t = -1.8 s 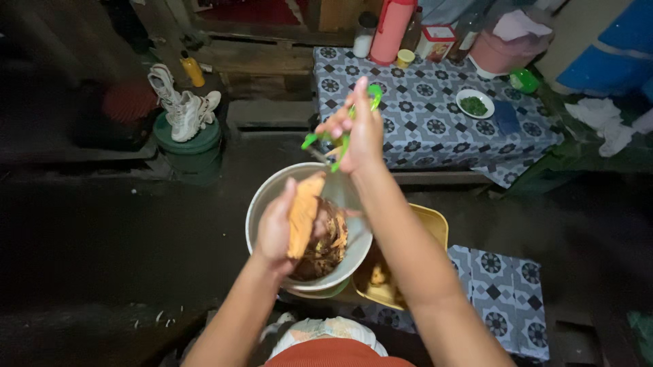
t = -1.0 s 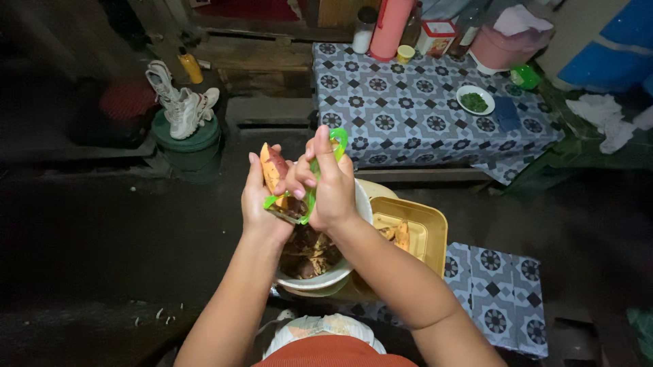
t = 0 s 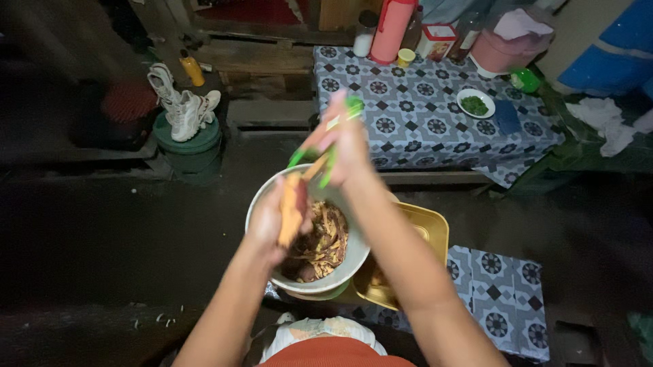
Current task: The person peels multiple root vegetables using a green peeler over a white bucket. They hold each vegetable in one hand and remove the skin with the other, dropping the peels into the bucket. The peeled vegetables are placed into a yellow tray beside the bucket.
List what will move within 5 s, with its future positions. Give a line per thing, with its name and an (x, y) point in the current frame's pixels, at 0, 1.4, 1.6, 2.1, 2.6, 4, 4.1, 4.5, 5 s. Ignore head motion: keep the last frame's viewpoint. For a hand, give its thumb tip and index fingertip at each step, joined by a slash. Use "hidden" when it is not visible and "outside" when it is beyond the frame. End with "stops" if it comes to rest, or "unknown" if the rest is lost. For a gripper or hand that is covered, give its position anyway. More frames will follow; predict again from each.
green peeler: (331, 138) (345, 147) (317, 170) (346, 133) (324, 164) (321, 168) (330, 158) (353, 138) (321, 165)
orange peeled sweet potato: (292, 208) (283, 205) (283, 191) (301, 213) (293, 206) (285, 185) (290, 192) stops
left hand: (280, 175)/(308, 180) (264, 174)/(293, 167) (260, 164)/(291, 152) (285, 178)/(315, 171) (270, 168)/(302, 171) (262, 159)/(295, 153) (269, 163)/(302, 162) (273, 168)/(300, 163) (268, 161)/(290, 159)
right hand: (345, 92)/(330, 117) (372, 102)/(351, 124) (331, 129)/(311, 152) (369, 90)/(351, 110) (342, 116)/(324, 139) (340, 125)/(320, 147) (353, 112)/(332, 135) (384, 92)/(361, 113) (335, 113)/(318, 139)

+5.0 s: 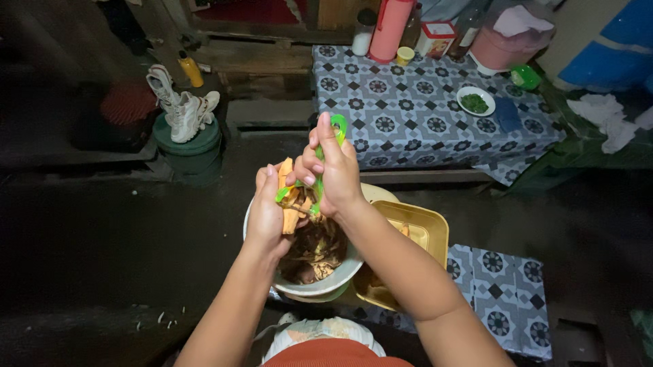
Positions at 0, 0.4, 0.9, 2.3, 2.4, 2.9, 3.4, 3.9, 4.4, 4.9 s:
green peeler: (318, 168) (315, 169) (350, 132) (339, 154) (341, 154) (343, 154) (314, 175) (315, 166) (349, 142) (314, 185)
orange peeled sweet potato: (289, 197) (288, 200) (283, 226) (286, 191) (286, 190) (284, 198) (284, 195) (282, 198) (281, 205) (280, 182)
left hand: (267, 165)/(288, 163) (267, 171)/(283, 177) (269, 192)/(287, 197) (308, 187)/(305, 181) (306, 188)/(306, 184) (263, 170)/(279, 155) (267, 169)/(293, 161) (266, 165)/(291, 153) (252, 172)/(291, 175) (253, 157)/(282, 150)
right hand: (332, 116)/(315, 142) (328, 117)/(313, 142) (377, 77)/(358, 102) (370, 103)/(348, 124) (371, 101)/(349, 123) (376, 104)/(353, 125) (319, 154)/(305, 167) (326, 128)/(310, 151) (376, 100)/(354, 121) (329, 150)/(308, 171)

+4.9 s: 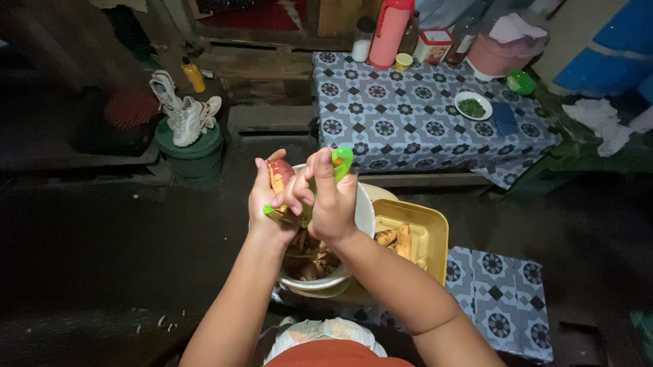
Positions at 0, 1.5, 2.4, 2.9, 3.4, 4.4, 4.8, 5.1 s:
green peeler: (314, 188) (327, 148) (322, 156) (353, 133) (335, 161) (319, 164) (344, 142) (322, 162)
orange peeled sweet potato: (281, 186) (294, 206) (296, 209) (301, 226) (287, 195) (293, 192) (292, 195) (291, 183)
left hand: (254, 162)/(283, 154) (279, 173)/(303, 177) (281, 174)/(307, 170) (296, 194)/(322, 194) (272, 159)/(291, 169) (276, 168)/(294, 160) (268, 165)/(285, 155) (267, 160)/(286, 145)
right hand: (330, 153)/(309, 174) (341, 103)/(328, 126) (333, 108)/(321, 133) (378, 84)/(360, 107) (364, 115)/(341, 136) (330, 115)/(317, 139) (369, 92)/(348, 116) (338, 112)/(323, 138)

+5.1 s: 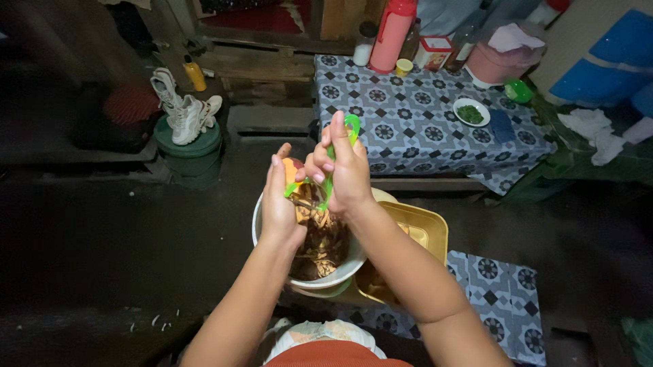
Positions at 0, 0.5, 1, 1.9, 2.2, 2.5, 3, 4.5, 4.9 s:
green peeler: (328, 163) (332, 154) (359, 143) (342, 143) (354, 142) (326, 169) (353, 137) (335, 154) (330, 163)
orange peeled sweet potato: (295, 183) (302, 204) (288, 201) (305, 204) (301, 205) (301, 202) (308, 222) (305, 213) (304, 221)
left hand: (272, 160)/(290, 145) (288, 167)/(298, 155) (267, 170)/(299, 169) (295, 166)/(317, 179) (289, 168)/(314, 169) (283, 162)/(306, 155) (301, 185)/(324, 184) (323, 231)/(319, 202) (317, 231)/(314, 207)
right hand: (345, 114)/(328, 140) (346, 105)/(332, 130) (389, 97)/(369, 118) (362, 97)/(346, 119) (380, 97)/(360, 118) (345, 120)/(326, 144) (377, 87)/(359, 110) (344, 102)/(331, 129) (337, 112)/(325, 141)

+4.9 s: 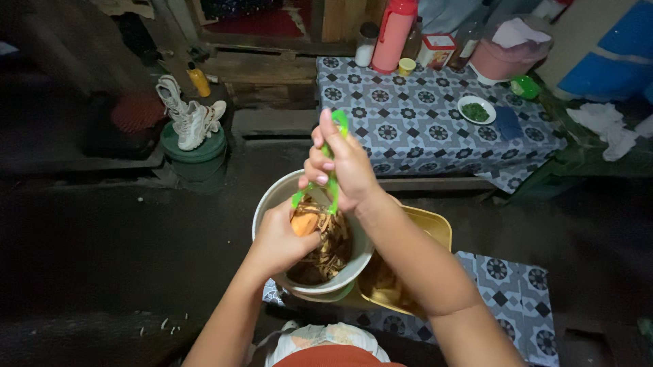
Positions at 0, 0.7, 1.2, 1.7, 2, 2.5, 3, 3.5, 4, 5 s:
green peeler: (326, 165) (325, 162) (349, 135) (328, 163) (354, 144) (344, 142) (339, 157) (346, 158) (393, 160) (394, 176)
orange peeled sweet potato: (303, 223) (304, 219) (307, 224) (302, 217) (299, 214) (295, 215) (297, 209) (307, 211) (323, 200) (359, 208)
left hand: (316, 234)/(313, 209) (315, 231)/(302, 211) (317, 238)/(312, 213) (317, 228)/(315, 202) (312, 234)/(313, 200) (298, 241)/(312, 207) (274, 168)/(310, 183) (288, 171)/(318, 188) (309, 180)/(318, 162) (359, 227)/(351, 191)
right hand: (332, 114)/(321, 144) (328, 112)/(320, 139) (360, 83)/(351, 108) (336, 109)/(324, 137) (376, 90)/(359, 114) (367, 90)/(350, 111) (365, 110)/(346, 131) (375, 113)/(355, 134) (413, 120)/(397, 139) (418, 141)/(398, 153)

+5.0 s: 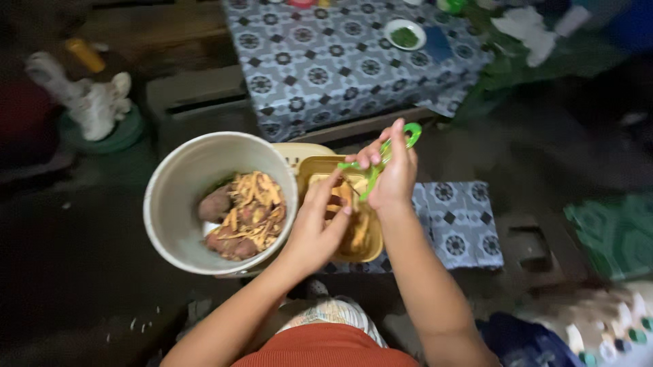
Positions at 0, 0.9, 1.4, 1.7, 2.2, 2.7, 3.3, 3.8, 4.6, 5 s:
green peeler: (380, 161) (341, 166) (340, 170) (341, 170) (344, 169) (344, 169) (351, 170) (349, 169) (355, 162) (312, 171)
red-skinned sweet potato: hidden hidden (306, 227) (308, 231) (311, 238) (311, 242) (309, 215) (289, 200) (278, 192) (284, 190)
left hand: (344, 215)/(336, 177) (319, 237)/(332, 235) (285, 221)/(288, 220) (300, 226)/(313, 222) (295, 245)/(316, 214) (324, 254)/(322, 234) (303, 237)/(304, 209) (280, 169)/(275, 197) (270, 170)/(285, 168) (262, 153)/(287, 162)
right hand: (405, 124)/(384, 137) (349, 133)/(336, 151) (351, 139)/(337, 156) (355, 138)/(338, 153) (357, 138)/(341, 153) (358, 138)/(340, 153) (372, 141)/(352, 154) (369, 140)/(350, 153) (389, 131)/(364, 140) (336, 139)/(311, 150)

